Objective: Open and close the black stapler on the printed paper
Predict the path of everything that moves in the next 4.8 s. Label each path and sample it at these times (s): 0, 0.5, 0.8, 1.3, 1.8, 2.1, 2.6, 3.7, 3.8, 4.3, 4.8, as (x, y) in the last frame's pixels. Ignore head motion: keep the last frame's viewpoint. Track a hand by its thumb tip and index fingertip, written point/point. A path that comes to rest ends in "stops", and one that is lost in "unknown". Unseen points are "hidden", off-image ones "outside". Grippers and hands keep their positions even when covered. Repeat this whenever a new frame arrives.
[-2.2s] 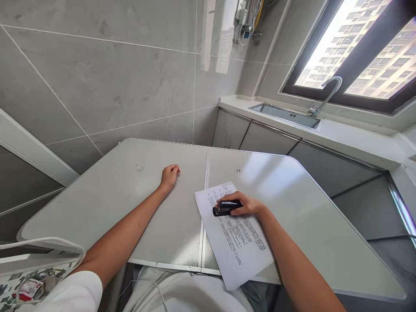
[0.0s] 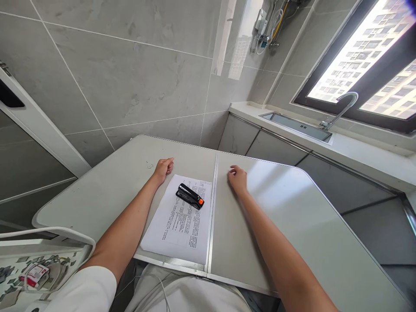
black stapler with orange button: (190, 197) (190, 197) (190, 197) (190, 197) (190, 197) (190, 197) (190, 197) (190, 197) (190, 197) (190, 197) (202, 200)
printed white paper: (181, 218) (181, 218) (181, 218) (181, 218) (181, 218) (181, 218) (181, 218) (181, 218) (181, 218) (179, 219) (198, 224)
small strip of staples: (231, 171) (206, 168) (193, 166) stops
left hand: (175, 159)/(165, 166) (176, 160)/(167, 167) (177, 161)/(169, 169) (179, 162)/(169, 170) (181, 163)/(170, 169) (186, 167)/(176, 173) (189, 173)/(187, 177) (191, 178)/(189, 179) (191, 177)/(188, 179) (191, 174)/(189, 176) (190, 173)/(190, 175)
right hand: (230, 173)/(229, 167) (194, 167)/(191, 162) (222, 173)/(219, 173) (271, 193)/(270, 192) (271, 193)/(270, 194) (271, 193)/(270, 194) (271, 193)/(271, 194) (246, 193)/(244, 195) (230, 195)/(227, 195) (207, 199)/(205, 195) (223, 204)/(218, 203)

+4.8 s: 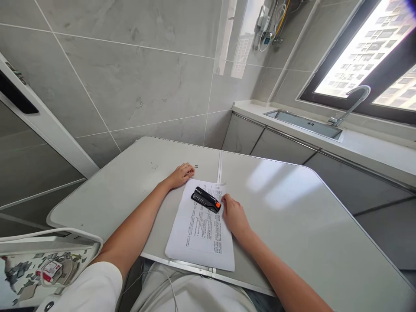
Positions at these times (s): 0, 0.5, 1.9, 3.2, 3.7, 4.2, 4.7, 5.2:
black stapler with orange button: (206, 199) (221, 201) (221, 194) (227, 192) (223, 191) (228, 189) (218, 202) (216, 202)
printed white paper: (202, 224) (220, 223) (225, 219) stops
left hand: (193, 173)/(193, 175) (203, 192)/(204, 186) (210, 199)/(209, 193) (210, 189)/(213, 176) (210, 184)/(214, 179) (205, 176)/(208, 177) (208, 179)/(213, 180) (214, 188)/(216, 183)
right hand: (227, 204)/(222, 203) (242, 204)/(237, 206) (238, 198)/(234, 194) (230, 196)/(230, 189) (233, 200)/(224, 196) (237, 194)/(234, 188) (223, 206)/(222, 199) (217, 205)/(211, 192)

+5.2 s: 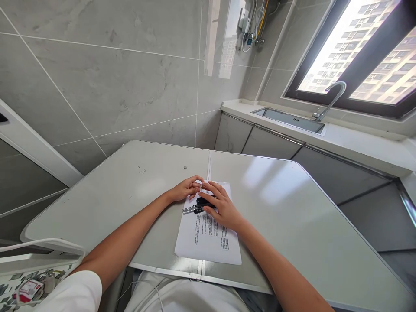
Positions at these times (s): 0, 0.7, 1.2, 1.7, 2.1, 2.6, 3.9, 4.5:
black stapler with orange button: (207, 203) (208, 204) (208, 203) (208, 203) (208, 203) (211, 201) (216, 194) (217, 192)
small strip of staples: (185, 168) (185, 168) (215, 173) (238, 177) stops
left hand: (201, 189)/(205, 184) (199, 188)/(204, 185) (188, 178)/(189, 168) (185, 175)/(190, 177) (191, 174)/(192, 174) (193, 174)/(197, 172) (201, 195)/(202, 194) (201, 194)/(202, 193)
right hand: (205, 207)/(198, 194) (208, 201)/(202, 190) (242, 185)/(241, 181) (242, 184)/(239, 180) (237, 183)/(235, 179) (214, 203)/(208, 193) (218, 195)/(215, 188) (219, 195)/(216, 187)

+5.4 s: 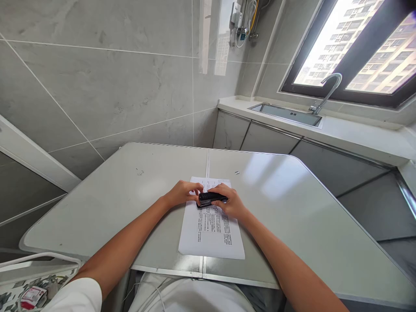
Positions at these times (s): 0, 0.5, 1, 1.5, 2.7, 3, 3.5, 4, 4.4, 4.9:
black stapler with orange button: (212, 199) (238, 178) (241, 184) (235, 184) (233, 184) (239, 182) (213, 192) (234, 203) (238, 204) (238, 204)
printed white paper: (211, 218) (211, 218) (212, 213) (210, 223) (209, 225) (209, 225) (208, 222) (240, 228) (244, 227) (244, 227)
left hand: (201, 199)/(201, 194) (204, 198)/(209, 188) (203, 198)/(207, 187) (204, 204)/(210, 193) (203, 204)/(210, 194) (203, 204)/(210, 194) (195, 182)/(202, 180) (194, 180)/(196, 180) (175, 164)/(176, 171) (177, 165)/(179, 171)
right hand: (212, 201)/(209, 192) (238, 179)/(240, 172) (240, 188)/(238, 179) (238, 187)/(227, 178) (237, 189)/(225, 179) (245, 187)/(241, 180) (218, 198)/(221, 196) (241, 211)/(241, 205) (246, 190)/(246, 192) (252, 181)/(254, 187)

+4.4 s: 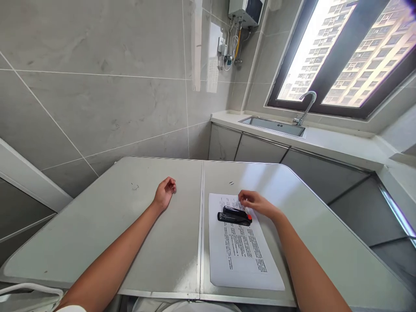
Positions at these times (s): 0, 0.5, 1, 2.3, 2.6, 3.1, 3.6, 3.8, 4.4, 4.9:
black stapler with orange button: (235, 216) (235, 216) (235, 216) (233, 216) (225, 227) (189, 215) (170, 210) (173, 213) stops
printed white paper: (242, 240) (242, 240) (242, 240) (242, 240) (237, 254) (193, 245) (169, 239) stops
small strip of staples: (231, 183) (231, 183) (231, 183) (231, 183) (231, 183) (231, 183) (231, 183) (231, 183) (229, 184) (179, 181)
left hand: (170, 178)/(171, 184) (173, 179)/(175, 185) (174, 180)/(176, 186) (175, 181)/(176, 187) (175, 181)/(176, 186) (164, 176)/(160, 185) (157, 175)/(151, 186) stops
right hand: (240, 201)/(241, 202) (246, 192)/(249, 197) (245, 192)/(249, 197) (238, 227)/(224, 209) (230, 235)/(217, 226) (190, 224)/(182, 213) (168, 220)/(163, 208) (181, 202)/(177, 194) (231, 184)/(228, 184) (181, 182)/(178, 179)

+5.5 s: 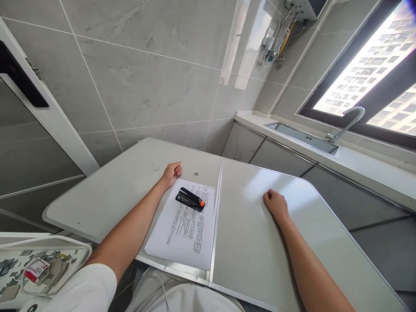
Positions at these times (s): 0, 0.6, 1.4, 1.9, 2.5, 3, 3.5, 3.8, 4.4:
black stapler with orange button: (190, 199) (190, 199) (190, 199) (190, 199) (190, 199) (196, 201) (215, 203) stops
printed white paper: (185, 223) (185, 223) (185, 223) (185, 223) (182, 226) (191, 225) (215, 225) stops
left hand: (182, 162)/(174, 171) (188, 166)/(181, 174) (195, 179)/(195, 180) (196, 181)/(196, 182) (195, 184)/(194, 185) (194, 175)/(192, 177) (195, 179)/(194, 181) (202, 196)/(202, 193) (203, 205)/(202, 198)
right hand: (266, 194)/(266, 198) (273, 199)/(274, 203) (213, 193)/(212, 192) (209, 193)/(211, 191) (210, 202)/(214, 192) (215, 208)/(211, 208) (235, 211)/(232, 213) (230, 201)/(229, 197) (229, 206)/(224, 203)

